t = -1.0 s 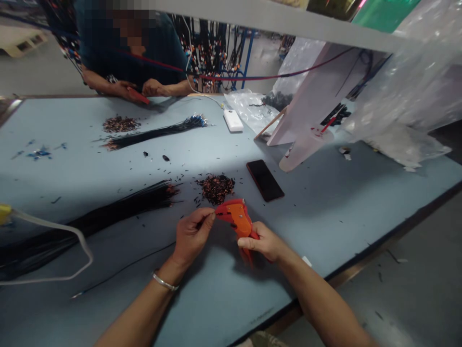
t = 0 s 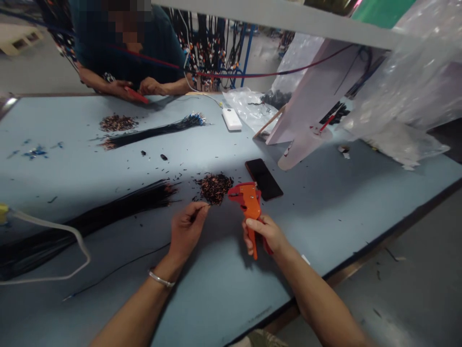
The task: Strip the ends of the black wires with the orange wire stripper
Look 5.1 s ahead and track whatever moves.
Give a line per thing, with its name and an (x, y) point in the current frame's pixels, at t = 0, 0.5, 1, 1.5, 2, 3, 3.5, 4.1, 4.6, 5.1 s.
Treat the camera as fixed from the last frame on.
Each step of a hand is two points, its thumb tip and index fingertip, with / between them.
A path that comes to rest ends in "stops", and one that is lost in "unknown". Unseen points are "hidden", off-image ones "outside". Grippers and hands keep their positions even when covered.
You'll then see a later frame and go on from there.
orange wire stripper: (251, 207) (251, 209) (232, 227) (226, 226) (226, 222) (223, 214) (251, 214) (240, 217) (242, 219) (243, 222)
single black wire: (139, 257) (140, 254) (145, 253) (149, 252) (148, 253) (150, 252) (143, 261) (144, 259) stops
left hand: (208, 208)/(211, 212) (211, 209)/(211, 214) (214, 209)/(213, 209) (222, 219)/(219, 217) (226, 221)/(222, 217) (224, 217)/(222, 214) (207, 207)/(208, 210) (212, 209)/(213, 211) (214, 212)/(216, 215) (217, 215)/(219, 220)
right hand: (243, 222)/(244, 236) (242, 231)/(237, 229) (241, 226)/(236, 212) (240, 224)/(232, 206) (238, 221)/(231, 207) (238, 217)/(235, 214) (241, 235)/(236, 228) (239, 241)/(228, 239) (241, 242)/(233, 239) (243, 247)/(236, 243)

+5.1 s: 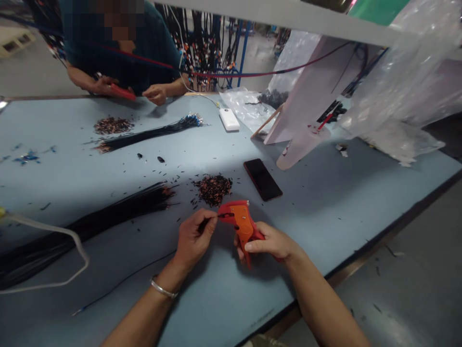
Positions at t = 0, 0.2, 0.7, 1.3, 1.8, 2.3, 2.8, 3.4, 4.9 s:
orange wire stripper: (243, 224) (243, 224) (241, 223) (238, 222) (236, 220) (266, 203) (253, 216) (228, 226) (224, 217)
single black wire: (146, 265) (146, 266) (145, 266) (143, 268) (143, 267) (137, 272) (143, 271) (148, 269) (148, 271)
left hand: (216, 218)/(219, 223) (216, 218)/(218, 223) (214, 216)/(215, 222) (211, 215)/(213, 219) (211, 214)/(213, 218) (205, 209)/(207, 213) (211, 211)/(213, 215) (223, 222)/(220, 220) (225, 221)/(220, 220)
right hand: (244, 250)/(237, 246) (242, 248)/(239, 246) (236, 243)/(244, 254) (228, 240)/(243, 255) (227, 240)/(243, 252) (251, 220)/(251, 226) (240, 230)/(239, 224) (241, 227)/(232, 211) (236, 220)/(234, 217)

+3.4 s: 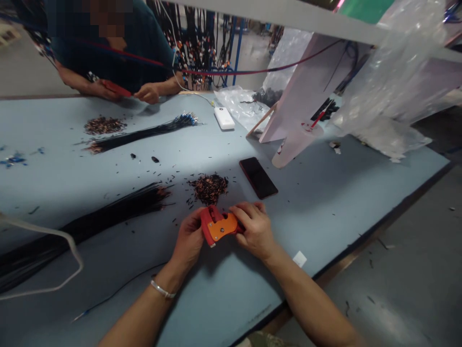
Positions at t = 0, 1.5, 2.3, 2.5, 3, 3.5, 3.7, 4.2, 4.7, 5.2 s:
orange wire stripper: (224, 226) (220, 217) (218, 214) (221, 214) (217, 215) (226, 204) (246, 203) (242, 205) (242, 202) (245, 201)
single black wire: (143, 272) (142, 274) (132, 280) (132, 284) (132, 290) (134, 291) (137, 289) (135, 291) (141, 289) (145, 287)
left hand: (219, 222)/(216, 220) (221, 220)/(216, 220) (206, 209)/(207, 207) (198, 205)/(205, 206) (198, 209)/(201, 214) (193, 204)/(195, 199) (198, 205)/(199, 197) (201, 209)/(204, 204) (216, 217)/(216, 204) (217, 217)/(221, 216)
right hand: (238, 226)/(228, 210) (233, 219)/(230, 216) (232, 216)/(228, 206) (235, 214)/(230, 203) (236, 214)/(228, 198) (241, 209)/(240, 194) (240, 221)/(238, 203) (246, 236)/(229, 216) (240, 231)/(231, 213) (239, 233)/(232, 211)

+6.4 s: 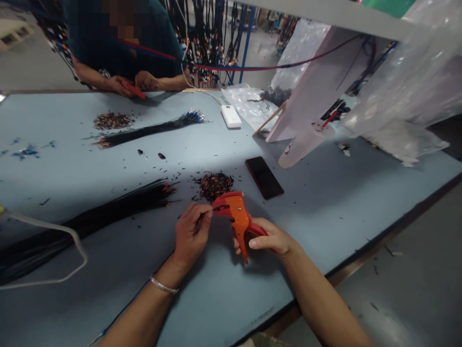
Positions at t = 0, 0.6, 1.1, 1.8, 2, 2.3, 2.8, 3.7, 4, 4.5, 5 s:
orange wire stripper: (240, 218) (242, 220) (239, 218) (238, 219) (238, 219) (238, 218) (236, 218) (248, 205) (239, 212) (239, 221) (226, 223)
left hand: (210, 211)/(214, 215) (211, 213)/(215, 217) (209, 211)/(212, 216) (210, 211)/(212, 216) (210, 212)/(212, 216) (209, 211)/(212, 214) (209, 211)/(211, 215) (204, 205)/(206, 210) (208, 207)/(209, 211) (209, 207)/(211, 210) (221, 217)/(218, 211)
right hand: (250, 247)/(235, 235) (249, 250)/(238, 242) (239, 245)/(236, 242) (241, 247)/(235, 244) (242, 247)/(235, 245) (239, 245)/(236, 243) (233, 243)/(236, 243) (244, 231)/(247, 233) (238, 240)/(233, 232) (240, 232)/(236, 216) (237, 228)/(231, 208)

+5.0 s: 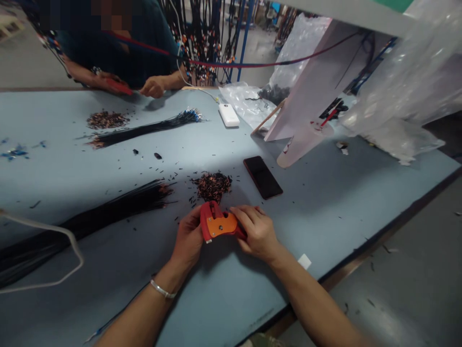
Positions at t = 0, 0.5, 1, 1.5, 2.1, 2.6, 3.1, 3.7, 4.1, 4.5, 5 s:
orange wire stripper: (224, 225) (221, 222) (218, 215) (230, 204) (246, 201) (237, 215) (239, 218) (241, 222) (244, 218) (241, 220) (241, 222)
left hand: (219, 219)/(216, 212) (224, 220)/(221, 217) (217, 216)/(214, 213) (205, 207)/(208, 207) (204, 206)/(206, 208) (206, 208)/(208, 210) (209, 212)/(212, 213) (210, 216)/(214, 217) (207, 215)/(212, 213) (209, 216)/(214, 214) (211, 216)/(214, 217)
right hand: (235, 229)/(229, 209) (234, 225)/(227, 209) (232, 222)/(227, 214) (231, 220)/(228, 207) (248, 230)/(235, 214) (246, 244)/(230, 234) (245, 249)/(230, 237) (247, 251)/(233, 241) (250, 250)/(236, 238) (249, 252)/(235, 239) (248, 252)/(235, 243)

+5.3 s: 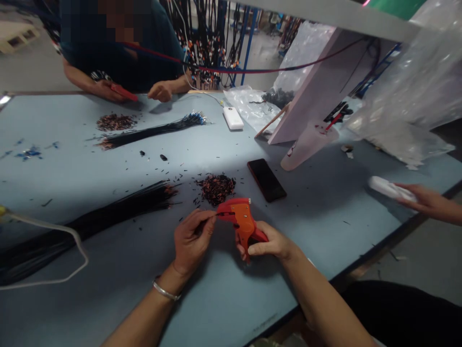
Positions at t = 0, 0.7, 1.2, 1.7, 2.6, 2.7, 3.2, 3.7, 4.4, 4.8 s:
orange wire stripper: (244, 223) (243, 221) (241, 220) (238, 219) (237, 216) (238, 217) (236, 230) (226, 232) (226, 230) (228, 228)
left hand: (214, 218)/(217, 217) (212, 217)/(215, 215) (211, 214)/(213, 214) (210, 213)/(212, 212) (206, 209)/(206, 210) (203, 208)/(204, 209) (204, 208)/(206, 209) stops
right hand: (250, 253)/(238, 242) (243, 252)/(239, 243) (236, 248)/(239, 245) (235, 244)/(240, 245) (238, 250)/(230, 238) (238, 250)/(229, 239) (237, 239)/(231, 221) (236, 236)/(230, 211) (241, 232)/(232, 209) (242, 232)/(234, 210)

